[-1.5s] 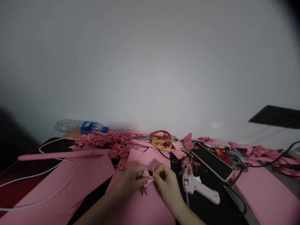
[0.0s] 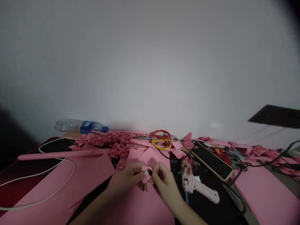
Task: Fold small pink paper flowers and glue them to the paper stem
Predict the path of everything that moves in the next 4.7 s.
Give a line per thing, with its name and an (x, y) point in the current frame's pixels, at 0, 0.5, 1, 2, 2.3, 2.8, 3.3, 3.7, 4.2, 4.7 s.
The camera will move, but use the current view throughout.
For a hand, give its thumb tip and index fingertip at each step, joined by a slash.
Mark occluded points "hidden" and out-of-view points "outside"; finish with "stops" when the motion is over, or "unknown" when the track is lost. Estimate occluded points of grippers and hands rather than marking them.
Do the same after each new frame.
small folded pink paper piece: (146, 174) (147, 174) (148, 174) (149, 169) stops
left hand: (154, 171)/(149, 180) (154, 172)/(150, 182) (155, 172)/(149, 181) (151, 168)/(150, 177) (152, 170)/(150, 178) (152, 169)/(147, 176) (153, 172)/(147, 178) (153, 174)/(147, 178) (153, 172)/(151, 173) (151, 171)/(151, 162)
right hand: (150, 169)/(155, 178) (151, 168)/(155, 180) (153, 166)/(157, 179) (153, 171)/(155, 172) (154, 171)/(158, 177) (151, 175)/(154, 181) (151, 177)/(151, 179) (151, 175)/(149, 178) (151, 170)/(155, 180) (152, 170)/(155, 178)

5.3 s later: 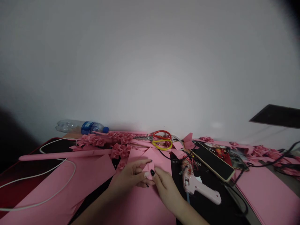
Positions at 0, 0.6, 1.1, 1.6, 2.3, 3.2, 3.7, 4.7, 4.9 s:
small folded pink paper piece: (149, 170) (149, 169) (148, 169) (149, 169) (148, 171) (148, 172) (148, 179) (148, 173) (149, 173)
right hand: (152, 173)/(154, 184) (152, 172)/(154, 179) (151, 173)/(154, 180) (150, 170)/(154, 178) (151, 167)/(155, 180) (153, 175)/(150, 170) (148, 173)/(151, 181) (158, 168)/(147, 174) (159, 167)/(148, 175)

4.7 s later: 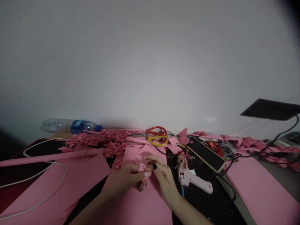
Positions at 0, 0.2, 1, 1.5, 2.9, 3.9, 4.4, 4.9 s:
small folded pink paper piece: (144, 171) (145, 171) (147, 185) (147, 188) (145, 177) (144, 169) stops
left hand: (152, 174)/(146, 185) (152, 174)/(146, 186) (153, 190)/(146, 198) (153, 193)/(145, 205) (151, 181)/(146, 193) (145, 173)/(140, 183) (147, 174)/(141, 183) (145, 174)/(139, 186)
right hand: (154, 165)/(143, 171) (155, 164)/(144, 172) (144, 172)/(151, 187) (143, 176)/(153, 186) (145, 167)/(149, 183) (149, 171)/(151, 177) (146, 167)/(149, 174) unknown

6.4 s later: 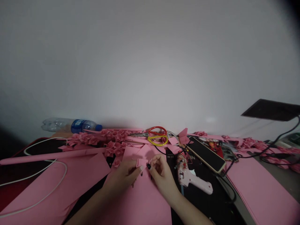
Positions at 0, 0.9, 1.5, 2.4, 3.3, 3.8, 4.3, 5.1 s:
left hand: (143, 167)/(137, 177) (140, 172)/(138, 177) (144, 163)/(144, 168) (147, 163)/(142, 170) (147, 165)/(141, 169) (148, 168)/(140, 170) (149, 170)/(141, 171) (149, 168)/(143, 171)
right hand: (148, 165)/(151, 165) (148, 166)/(153, 175) (149, 167)/(149, 166) (150, 168)/(141, 164) (147, 171)/(148, 178) (151, 162)/(153, 170) (147, 167)/(151, 181) (148, 168)/(153, 179)

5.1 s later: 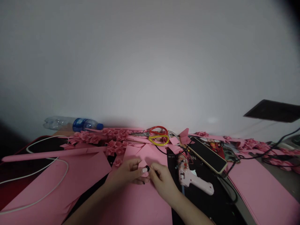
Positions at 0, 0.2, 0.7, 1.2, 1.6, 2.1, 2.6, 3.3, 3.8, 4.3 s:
left hand: (150, 168)/(144, 170) (150, 171)/(146, 174) (152, 171)/(147, 178) (151, 168)/(148, 174) (152, 168)/(147, 171) (152, 170)/(149, 176) (148, 167)/(145, 174) (150, 169)/(148, 175) (150, 170)/(147, 178) (151, 169)/(149, 176)
right hand: (149, 167)/(154, 179) (149, 167)/(153, 179) (148, 167)/(154, 178) (152, 163)/(154, 173) (151, 163)/(154, 173) (153, 162)/(154, 169) (155, 162)/(154, 159) (150, 167)/(148, 164) (154, 166)/(151, 168) (154, 167)/(151, 171)

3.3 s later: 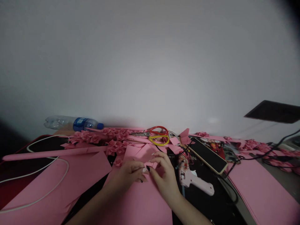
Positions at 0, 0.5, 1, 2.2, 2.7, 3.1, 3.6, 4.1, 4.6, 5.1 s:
left hand: (151, 169)/(148, 175) (151, 170)/(147, 178) (151, 169)/(150, 176) (149, 166)/(148, 173) (148, 163)/(148, 174) (149, 164)/(147, 174) (149, 165)/(146, 175) (149, 170)/(146, 176) (146, 168)/(143, 174) (145, 168)/(145, 175)
right hand: (150, 167)/(149, 164) (154, 166)/(151, 168) (154, 167)/(151, 171) (152, 168)/(149, 171) (152, 167)/(148, 168) (149, 164)/(152, 167) (148, 165)/(151, 170) (149, 164)/(151, 169) (150, 166)/(151, 169) (149, 165)/(155, 170)

